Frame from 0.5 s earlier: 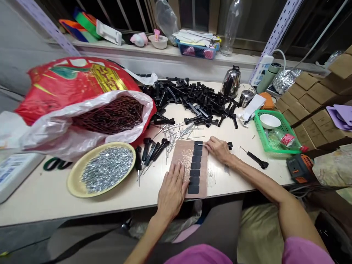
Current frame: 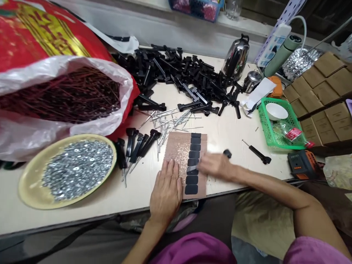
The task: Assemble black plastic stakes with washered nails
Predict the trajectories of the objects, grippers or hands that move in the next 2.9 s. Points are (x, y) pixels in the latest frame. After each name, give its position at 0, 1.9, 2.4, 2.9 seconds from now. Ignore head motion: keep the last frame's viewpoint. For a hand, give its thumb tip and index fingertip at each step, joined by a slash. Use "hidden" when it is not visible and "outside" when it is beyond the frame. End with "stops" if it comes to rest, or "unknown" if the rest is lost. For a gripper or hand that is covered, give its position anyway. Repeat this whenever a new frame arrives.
black plastic stake with nail: (149, 144) (149, 144) (149, 137) (151, 154)
left hand: (178, 179)/(177, 163) (145, 165)/(148, 158) (140, 152)/(139, 149) (142, 173)/(145, 175)

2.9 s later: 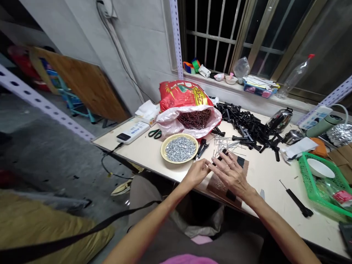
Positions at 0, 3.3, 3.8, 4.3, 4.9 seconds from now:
black plastic stake with nail: (222, 155) hidden hidden hidden (242, 155)
left hand: (210, 165)/(209, 168) (173, 138)/(173, 143) unknown

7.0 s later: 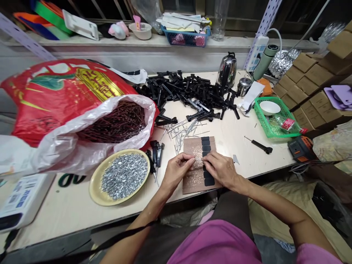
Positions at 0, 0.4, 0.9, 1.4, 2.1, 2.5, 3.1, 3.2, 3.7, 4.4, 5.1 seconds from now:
black plastic stake with nail: hidden (232, 163) (234, 162) (234, 166) (235, 160) (236, 160) hidden hidden hidden (236, 137) (232, 143)
left hand: (197, 160)/(194, 160) (197, 163)/(193, 164) (199, 163)/(193, 164) (196, 159)/(198, 159) (204, 163)/(204, 161) (201, 156)/(200, 163) (193, 151)/(197, 148) (192, 151)/(196, 148) (191, 151)/(193, 155) (195, 161)/(197, 148) (194, 161)/(197, 149)
right hand: (205, 160)/(201, 161) (203, 162)/(202, 165) (203, 163)/(201, 165) (206, 160)/(204, 162) (210, 160)/(209, 163) (208, 160)/(206, 163) (202, 151)/(202, 156) (200, 151)/(201, 155) (199, 152)/(201, 156) (213, 142)/(213, 145) (210, 150)/(209, 155)

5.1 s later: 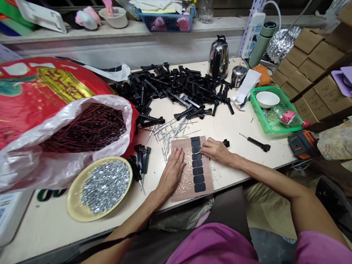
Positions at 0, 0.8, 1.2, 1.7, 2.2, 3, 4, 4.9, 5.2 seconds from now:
black plastic stake with nail: (225, 144) (241, 146) (242, 146) hidden hidden (227, 155) stops
left hand: (183, 165)/(185, 152) (186, 127)/(187, 129) (185, 127)/(184, 131) (185, 125)/(186, 129) (185, 132)/(186, 135) (183, 142)/(183, 141) (183, 146)/(182, 150) (183, 150)/(178, 155) (183, 153)/(177, 157)
right hand: (199, 153)/(200, 157) (218, 145)/(215, 141) (226, 145)/(220, 144) (218, 136)/(214, 137) (200, 138)/(195, 138) (195, 144)/(195, 147) (195, 148)/(193, 151) (189, 151)/(192, 153) (190, 152)/(193, 155)

